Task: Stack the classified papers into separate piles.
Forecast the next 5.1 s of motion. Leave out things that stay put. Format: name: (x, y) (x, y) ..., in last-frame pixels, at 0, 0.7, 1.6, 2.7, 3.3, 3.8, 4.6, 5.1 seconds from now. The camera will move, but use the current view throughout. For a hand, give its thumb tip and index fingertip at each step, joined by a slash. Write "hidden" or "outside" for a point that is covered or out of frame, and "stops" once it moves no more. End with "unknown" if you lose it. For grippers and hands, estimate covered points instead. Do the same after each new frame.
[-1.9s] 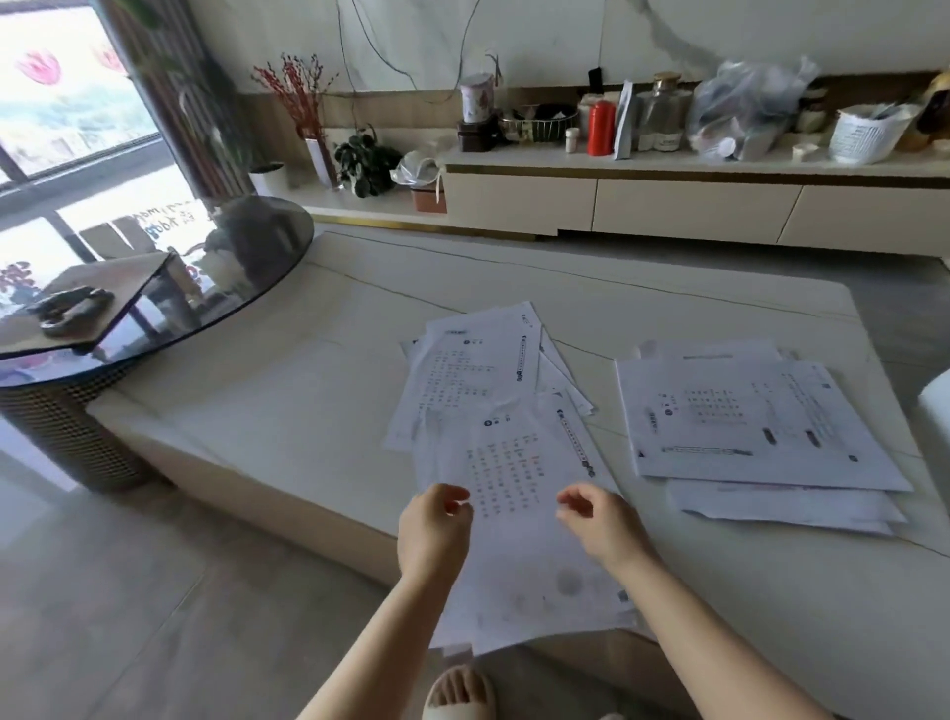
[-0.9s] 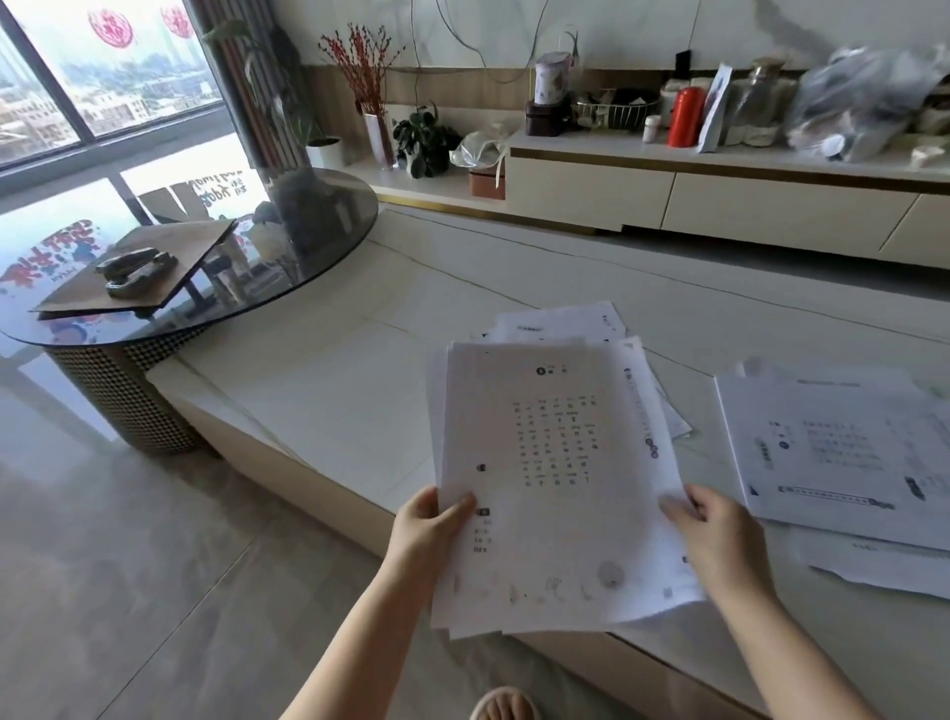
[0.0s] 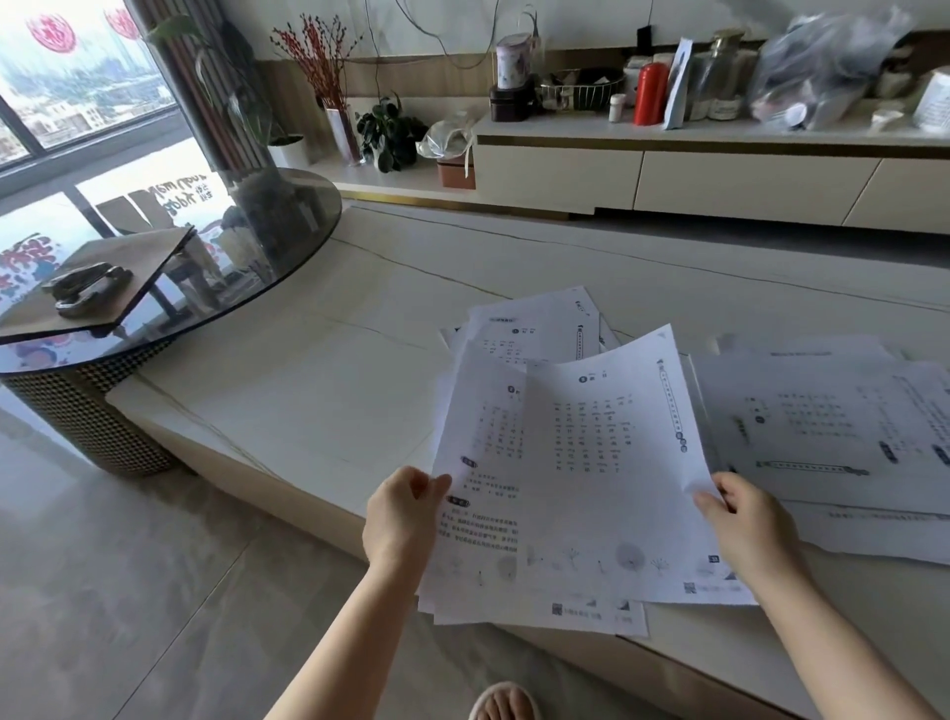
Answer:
stack of printed worksheets: (594, 482) (630, 436) (559, 519) (554, 494) (554, 494) (554, 494) (580, 535) (565, 534)
loose pile of printed sheets: (534, 324) (534, 324) hidden (556, 332) (553, 329) (560, 338) (546, 354) (546, 354)
single printed sheet with paragraphs: (487, 475) (458, 407) (538, 330) (736, 287) (644, 329) (638, 380) hidden hidden
left hand: (442, 471)/(433, 492) (381, 433)/(394, 426) (457, 344)/(464, 335) (587, 356)/(567, 354) (584, 328)/(550, 326) (515, 361)/(493, 355) (440, 549)/(406, 521) (387, 537)/(398, 550)
right hand: (699, 496)/(705, 507) (721, 487)/(713, 481) (657, 409)/(634, 441) (798, 366)/(795, 354) (687, 378)/(688, 361) (643, 380)/(643, 397) (620, 534)/(674, 469) (633, 551)/(682, 506)

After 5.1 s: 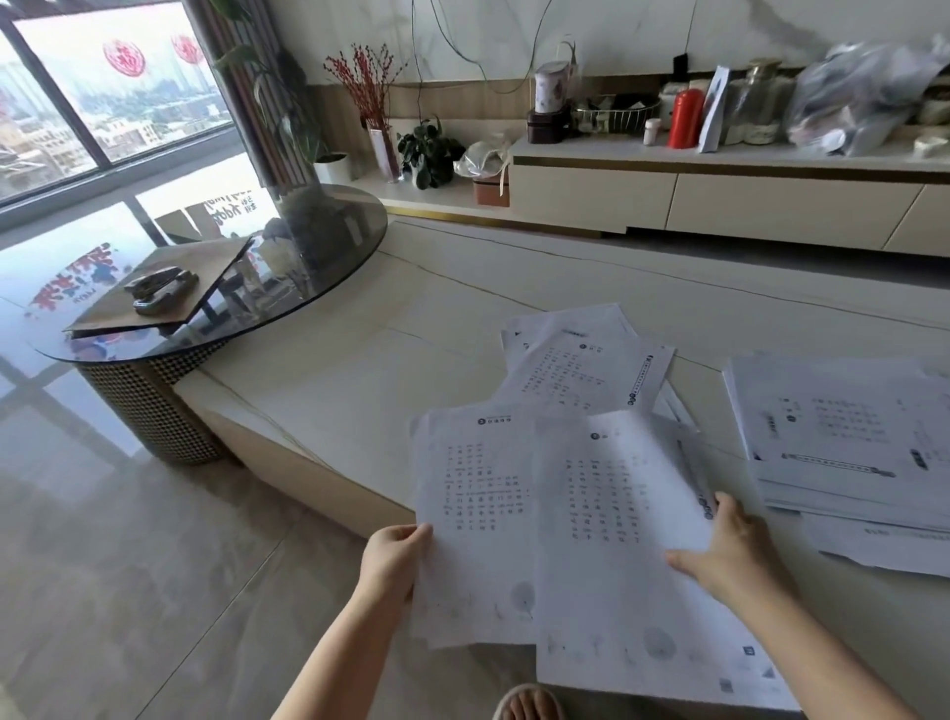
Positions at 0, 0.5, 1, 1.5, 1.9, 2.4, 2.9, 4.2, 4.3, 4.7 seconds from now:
stack of printed worksheets: (594, 542) (616, 519) (583, 524) (584, 533) (609, 547) (799, 508) (782, 527) (685, 457) (696, 442) (675, 399)
loose pile of printed sheets: (586, 364) (586, 364) (586, 364) (586, 364) (586, 364) (587, 376) (606, 381) hidden hidden hidden
left hand: (430, 527)/(441, 540) (344, 451)/(357, 469) (498, 506)/(487, 522) (473, 500)/(480, 525) (531, 465)/(537, 500) (634, 399)/(622, 385) (667, 416)/(628, 387) (630, 402)/(551, 387) (625, 394)/(581, 376) (589, 398)/(577, 353)
right hand: (665, 553)/(714, 514) (690, 511)/(700, 457) (674, 487)/(672, 509) (684, 518)/(700, 530) (681, 523)/(681, 498) (882, 502)/(905, 507) (897, 530)/(906, 521) (838, 458)/(855, 406) (831, 447)/(826, 400) (788, 403)/(807, 350)

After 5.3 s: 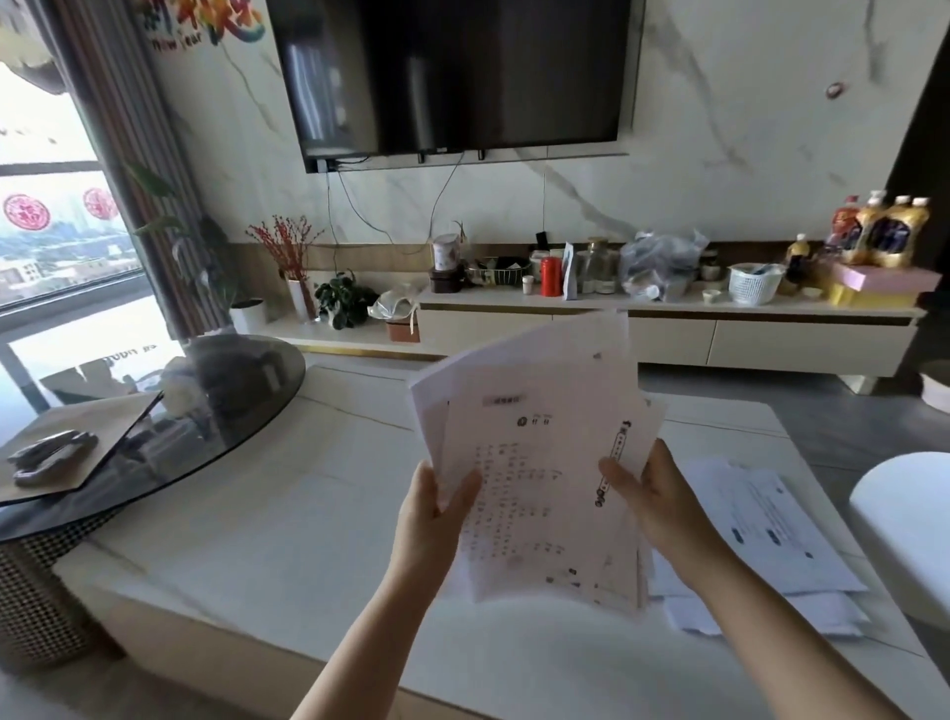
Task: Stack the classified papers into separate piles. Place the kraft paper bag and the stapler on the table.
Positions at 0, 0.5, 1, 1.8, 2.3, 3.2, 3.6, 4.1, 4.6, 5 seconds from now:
stack of printed worksheets: (537, 468) (546, 490) (543, 518) (723, 542) stops
left hand: (475, 476)/(467, 469) (479, 487)/(469, 485) (484, 539)/(480, 544) (684, 577)/(661, 541) (688, 626)/(673, 602) outside (489, 605)/(490, 623) (35, 303)/(26, 309) outside outside
right hand: (603, 457)/(607, 442) (605, 486)/(601, 473) (605, 568)/(600, 560) (814, 572)/(814, 557) (783, 612)/(774, 590) outside (599, 586)/(587, 585) (323, 265)/(340, 281) outside outside

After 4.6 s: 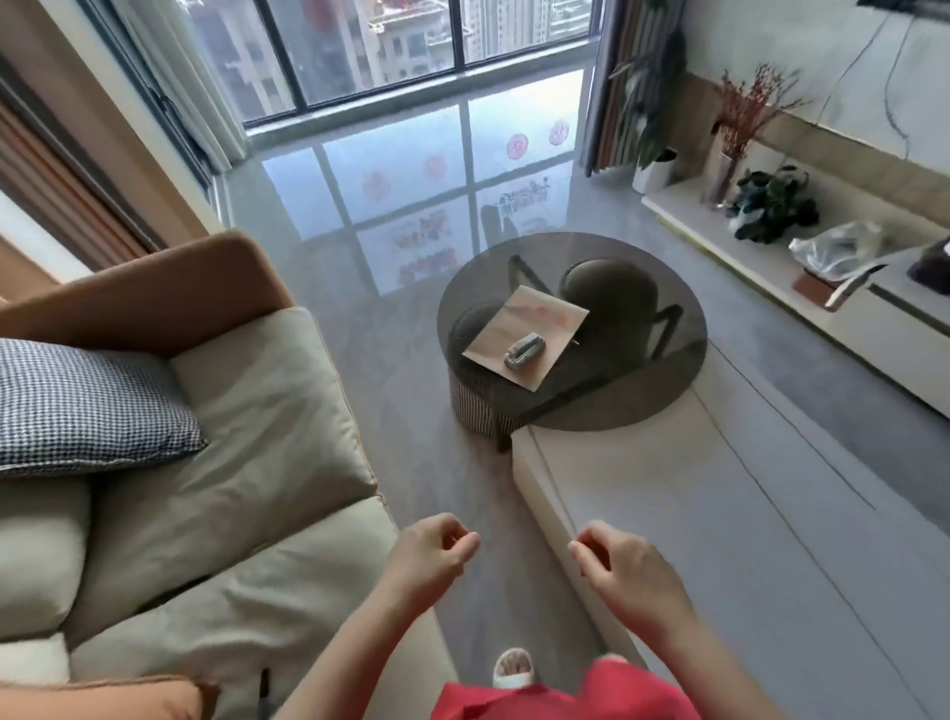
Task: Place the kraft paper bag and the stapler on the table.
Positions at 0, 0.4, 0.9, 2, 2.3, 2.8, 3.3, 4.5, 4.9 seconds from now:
kraft paper envelope: (527, 336) (527, 336) (527, 336) (518, 330) (527, 298) (565, 301) (686, 464) outside outside
stapler: (524, 352) (524, 352) (524, 352) (515, 339) (513, 300) (560, 330) (667, 577) outside outside
left hand: (477, 534)/(471, 552) (422, 424)/(415, 436) (422, 315)/(419, 318) (482, 328)/(496, 318) (480, 292)/(499, 276) (514, 269)/(534, 260) (637, 401)/(653, 405) outside outside
right hand: (569, 544)/(576, 554) (484, 414)/(490, 422) (487, 318)/(484, 323) (518, 335)/(518, 341) (507, 292)/(531, 287) (555, 320)/(557, 316) (685, 563)/(680, 558) outside outside

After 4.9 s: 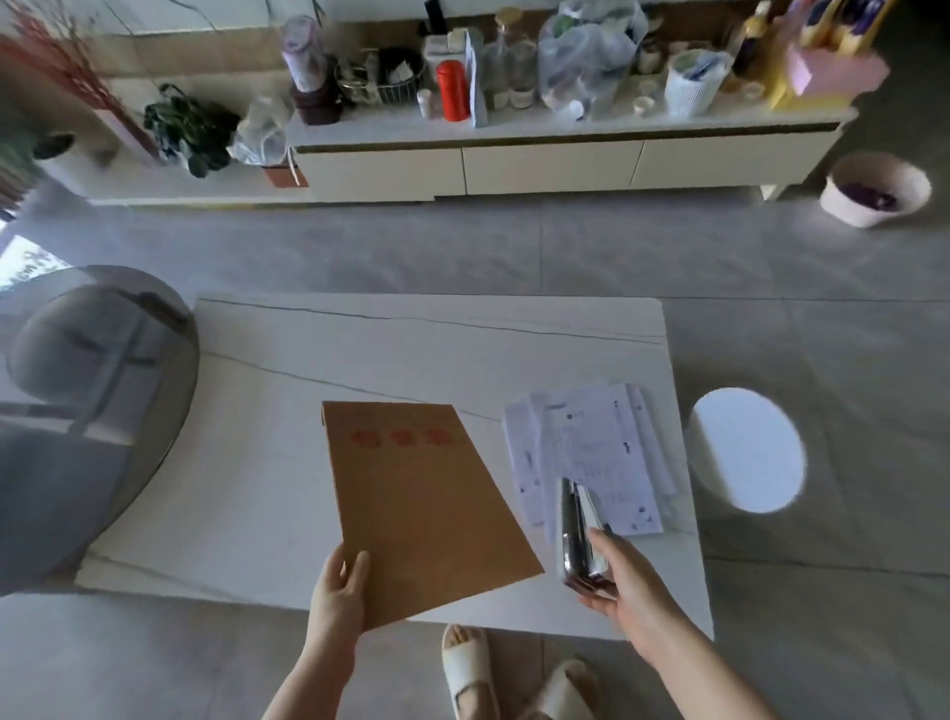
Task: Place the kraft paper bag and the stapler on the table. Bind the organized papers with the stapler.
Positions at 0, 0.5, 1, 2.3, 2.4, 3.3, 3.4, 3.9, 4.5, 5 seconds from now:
kraft paper envelope: (423, 505) (407, 475) stops
stapler: (583, 534) (486, 485) (481, 464) stops
stack of printed worksheets: (597, 457) (597, 457) (597, 457) (582, 472) (582, 470) (596, 458) (595, 479) (559, 552) (532, 556) (524, 547)
left hand: (365, 552)/(360, 537) (362, 518)/(364, 514) (359, 517)/(346, 504) (544, 456)/(550, 453) (545, 455)/(552, 453) (551, 471)/(550, 463) (546, 493)/(544, 479) (522, 580)/(512, 563) (477, 535)/(479, 541) (469, 529)/(473, 529)
right hand: (585, 530)/(577, 534) (487, 491)/(490, 488) (474, 478)/(490, 471) (616, 460)/(619, 453) (617, 460)/(615, 456) (626, 477)/(624, 465) (633, 501)/(632, 490) (591, 584)/(594, 568) (561, 577)/(556, 572) (525, 480)/(534, 461)

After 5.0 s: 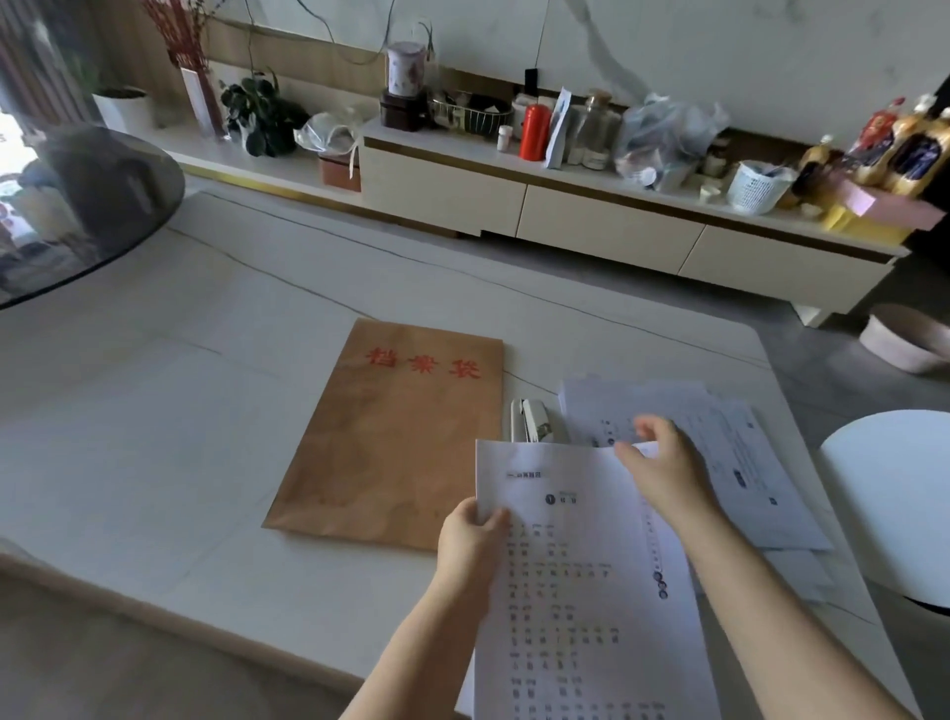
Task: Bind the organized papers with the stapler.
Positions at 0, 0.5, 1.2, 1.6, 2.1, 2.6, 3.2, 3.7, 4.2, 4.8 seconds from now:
stapler: (530, 422) (547, 402) (608, 392) (590, 402) (576, 398) (572, 397) (619, 451) (545, 500) stops
stack of printed worksheets: (586, 579) (571, 588) (607, 607) (607, 622) (577, 645) (567, 649) (475, 604) (404, 580) (377, 569) (377, 569)
left hand: (503, 511)/(510, 513) (511, 510)/(517, 511) (563, 504)/(572, 514) (580, 508)/(572, 522) (602, 468)/(532, 495) (586, 466)/(527, 499) (439, 485)/(443, 475) (411, 445)/(392, 403) (616, 512)/(630, 492) (631, 551)/(634, 534)
right hand: (619, 441)/(630, 423) (549, 389)/(562, 405) (593, 392)/(599, 396) (582, 369)/(576, 396) (586, 343)/(574, 398) (594, 348)/(563, 390) (601, 411)/(601, 434) (522, 464)/(549, 486) (659, 533)/(672, 488) (649, 512)/(656, 465)

